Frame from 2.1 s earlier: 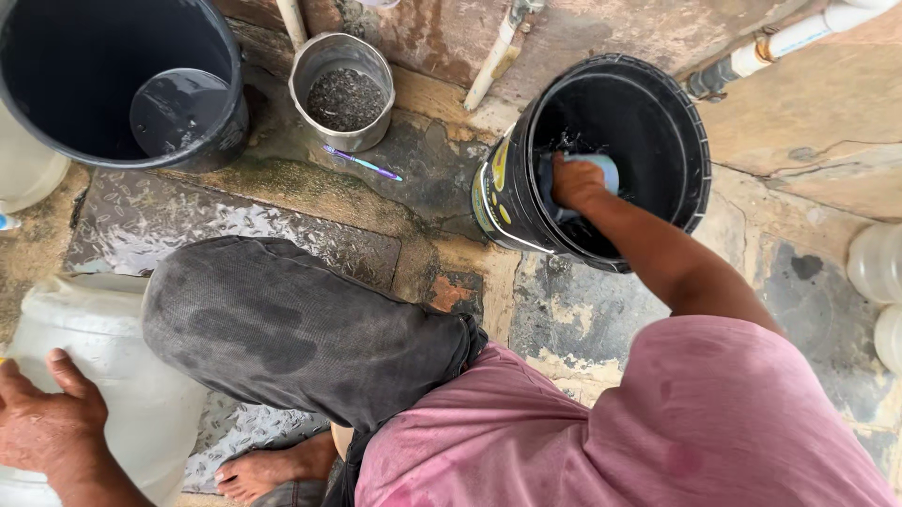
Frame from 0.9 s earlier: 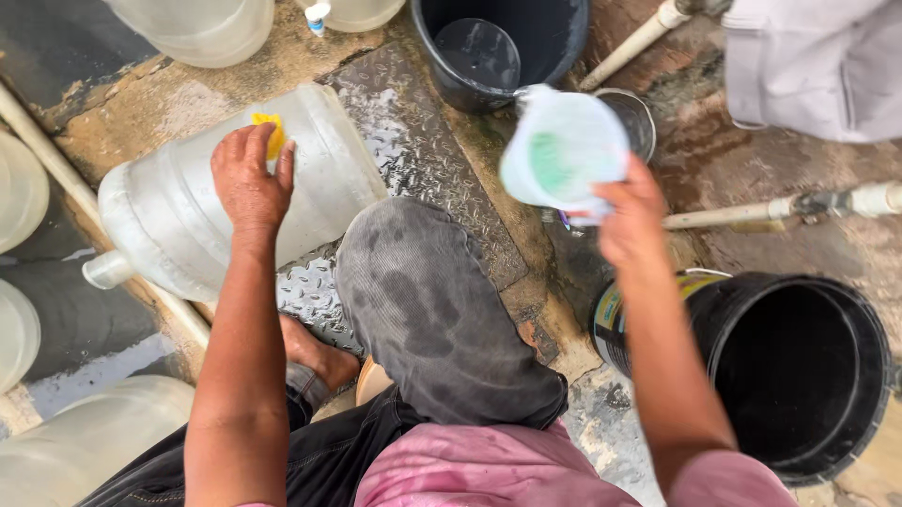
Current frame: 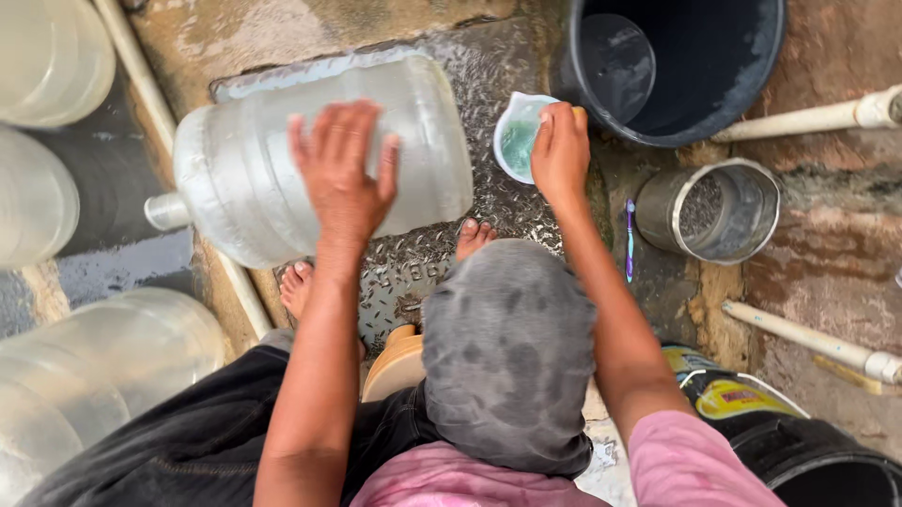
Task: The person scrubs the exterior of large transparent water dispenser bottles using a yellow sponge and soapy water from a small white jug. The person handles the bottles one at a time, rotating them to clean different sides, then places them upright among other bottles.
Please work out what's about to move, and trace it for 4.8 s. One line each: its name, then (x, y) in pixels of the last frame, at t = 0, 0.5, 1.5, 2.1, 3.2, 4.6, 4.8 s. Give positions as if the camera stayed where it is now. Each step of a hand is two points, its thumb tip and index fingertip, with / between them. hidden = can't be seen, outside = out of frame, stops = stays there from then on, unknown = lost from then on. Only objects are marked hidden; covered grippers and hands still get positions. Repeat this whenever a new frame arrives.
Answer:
large transparent water bottle: (321, 162) (346, 138) (339, 120) (338, 72) (372, 106) (359, 104) (367, 123)
yellow sponge: (393, 103) (413, 111) (365, 64) (422, 16) (451, 30) (307, 117) (484, 34)
left hand: (398, 142)/(383, 112) (362, 164)/(320, 135) (353, 186)/(293, 187) (270, 44)/(223, 5) (301, 119)/(268, 90) (376, 215)/(342, 202) (344, 159)/(302, 139)
right hand: (536, 126)/(535, 120) (430, 137)/(408, 77) (320, 112)/(348, 48) (407, 63)/(436, 3) (426, 67)/(457, 19) (334, 164)/(333, 112) (439, 73)/(472, 21)

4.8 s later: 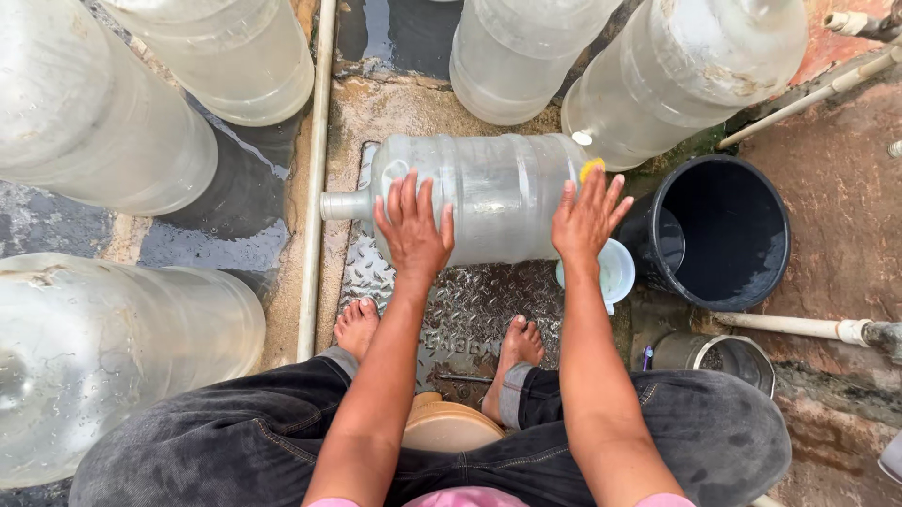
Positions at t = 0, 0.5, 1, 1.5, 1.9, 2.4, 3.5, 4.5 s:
large transparent water bottle: (479, 197) (451, 204) (464, 187) (471, 205) (467, 185) (477, 210) (484, 197) (450, 198)
yellow sponge: (592, 172) (555, 177) (570, 163) (548, 160) (604, 244) (504, 172) (427, 205) (543, 164)
left hand: (449, 216)/(426, 189) (396, 244)/(364, 226) (417, 215)/(380, 196) (433, 243)/(391, 226) (419, 204)/(391, 184) (431, 223)/(401, 194) (417, 232)/(387, 223) (393, 236)/(353, 210)
right hand: (550, 184)/(583, 161) (519, 186)/(548, 164) (532, 183)/(559, 157) (513, 168)/(518, 152) (594, 242)/(602, 242) (471, 216)/(474, 200) (429, 240)/(435, 207) (493, 192)/(527, 163)

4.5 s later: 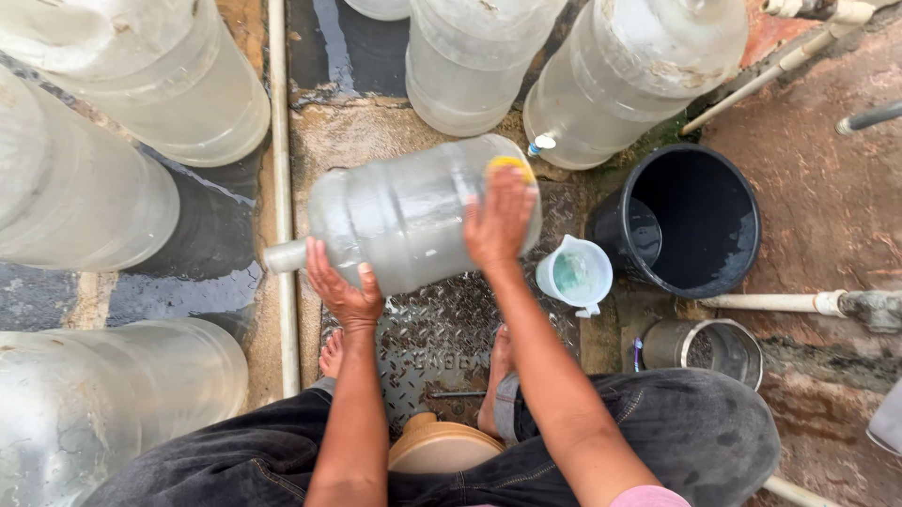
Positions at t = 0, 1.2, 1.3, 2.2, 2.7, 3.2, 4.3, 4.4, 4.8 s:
large transparent water bottle: (420, 214) (434, 252) (430, 252) (401, 183) (392, 185) (365, 223) (357, 228) (357, 229) (373, 228)
yellow sponge: (509, 170) (383, 197) (336, 209) (489, 126) (420, 185) (423, 166) (320, 198) (396, 180) (353, 188)
left hand: (368, 258)/(323, 237) (342, 306)/(317, 297) (340, 319)/(319, 314) (454, 133)/(404, 96) (408, 199)/(385, 155) (239, 237)/(201, 210) (193, 241)/(182, 220) (199, 241)/(184, 217) (226, 212)/(199, 202)
right hand: (463, 204)/(493, 171) (349, 246)/(376, 197) (329, 264)/(348, 211) (446, 177)/(465, 128) (426, 230)/(418, 191) (402, 205)/(413, 165) (342, 270)/(343, 217) (398, 226)/(400, 189) (374, 246)/(375, 197)

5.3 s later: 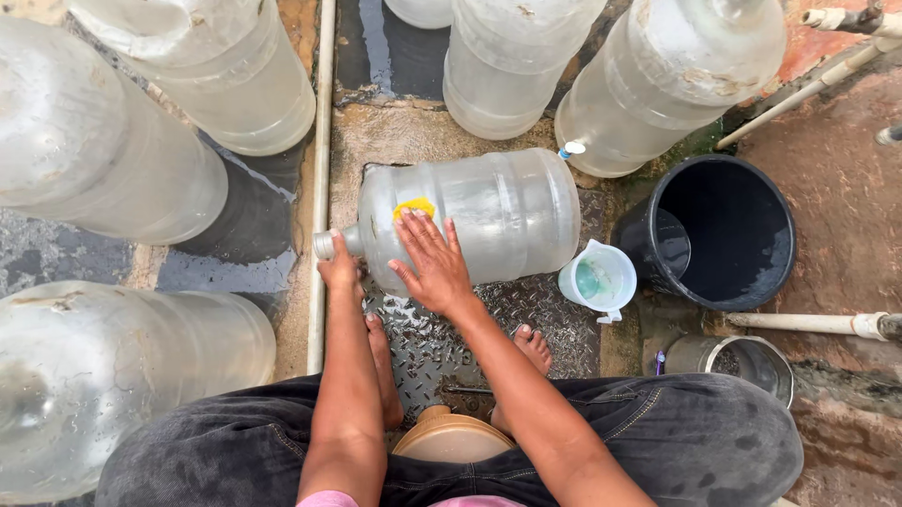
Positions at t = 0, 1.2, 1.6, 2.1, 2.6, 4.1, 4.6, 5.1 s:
large transparent water bottle: (468, 220) (451, 214) (437, 212) (450, 204) (454, 206) (431, 221) (440, 222) (437, 216)
yellow sponge: (414, 213) (352, 188) (398, 191) (400, 204) (486, 202) (480, 202) (363, 186) (390, 195)
left hand: (332, 232)/(321, 252) (438, 182)/(404, 159) (474, 215)/(447, 175) (461, 230)/(447, 187) (535, 238)/(525, 190) (484, 208)/(471, 172) (373, 193)/(346, 170) (409, 200)/(378, 174)
right hand: (399, 260)/(406, 221) (475, 271)/(515, 250) (483, 281)/(501, 264) (526, 165)/(559, 149) (530, 249)/(563, 242) (535, 227)/(542, 222) (544, 242)/(549, 236) (513, 173)/(548, 165)

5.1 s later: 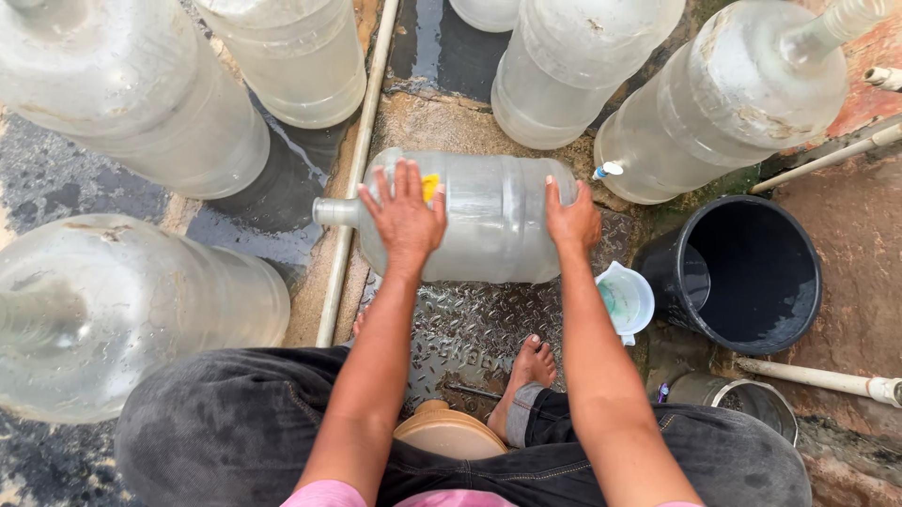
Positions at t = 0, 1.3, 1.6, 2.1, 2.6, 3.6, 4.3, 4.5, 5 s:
large transparent water bottle: (468, 215) (476, 213) (473, 216) (468, 220) (464, 203) (481, 209) (479, 205) (488, 212) (487, 229)
yellow sponge: (427, 187) (397, 158) (528, 238) (441, 180) (414, 169) (497, 180) (585, 181) (445, 198) (470, 215)
left hand: (445, 195)/(419, 166) (409, 162)/(390, 142) (523, 243)/(522, 203) (454, 193)/(427, 164) (445, 187)/(423, 153) (492, 251)/(455, 181) (493, 266)/(463, 204) (488, 296)/(477, 253) (464, 222)/(443, 193)
right hand: (548, 186)/(583, 183) (568, 264)/(586, 250) (577, 212)/(579, 222) (560, 220)/(582, 220) (549, 253)/(571, 249) (489, 192)/(510, 163) (553, 182)/(584, 165) (444, 224)/(457, 186) (484, 217)/(492, 194)

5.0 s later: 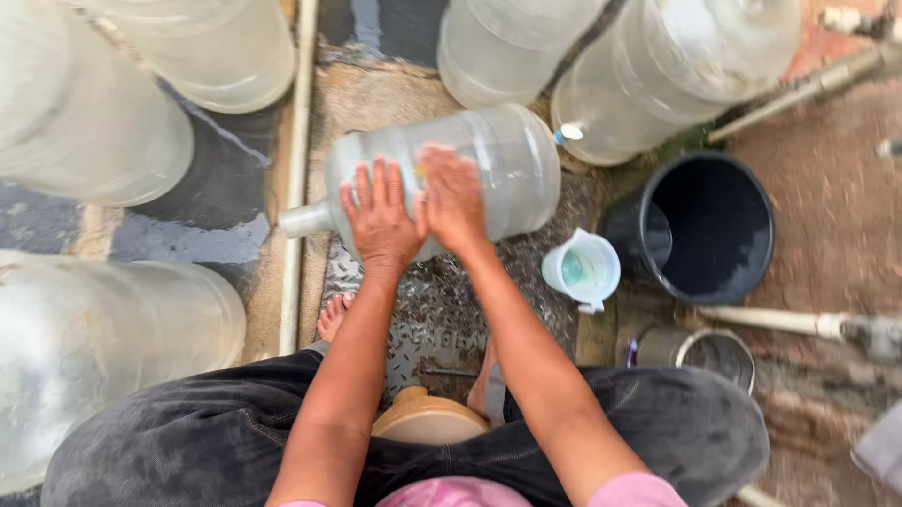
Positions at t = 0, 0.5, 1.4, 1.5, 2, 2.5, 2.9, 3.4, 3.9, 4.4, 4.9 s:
large transparent water bottle: (441, 183) (440, 150) (424, 164) (429, 162) (411, 135) (440, 157) (424, 179) (442, 179) (452, 156) (469, 163) (440, 180)
yellow sponge: (421, 169) (455, 149) (513, 114) (398, 149) (502, 198) (572, 230) (419, 188) (410, 162) (512, 168) (598, 173) (503, 130)
left hand: (414, 179)/(386, 147) (415, 180)/(390, 144) (411, 203)/(379, 171) (411, 208)/(380, 178) (408, 185)/(381, 158) (443, 165)/(415, 136) (395, 195)/(362, 170) (425, 240)/(392, 216) (468, 193)/(446, 158) (470, 208)/(432, 175) (446, 245)/(385, 217)
right hand: (437, 169)/(443, 143) (585, 227)/(586, 227) (499, 109)/(513, 89) (411, 148)/(411, 114) (577, 131)/(575, 130) (574, 190)/(578, 189) (371, 208)/(378, 164) (354, 187)/(361, 143) (608, 177)/(606, 174) (582, 174)/(609, 160) (462, 130)/(491, 102)

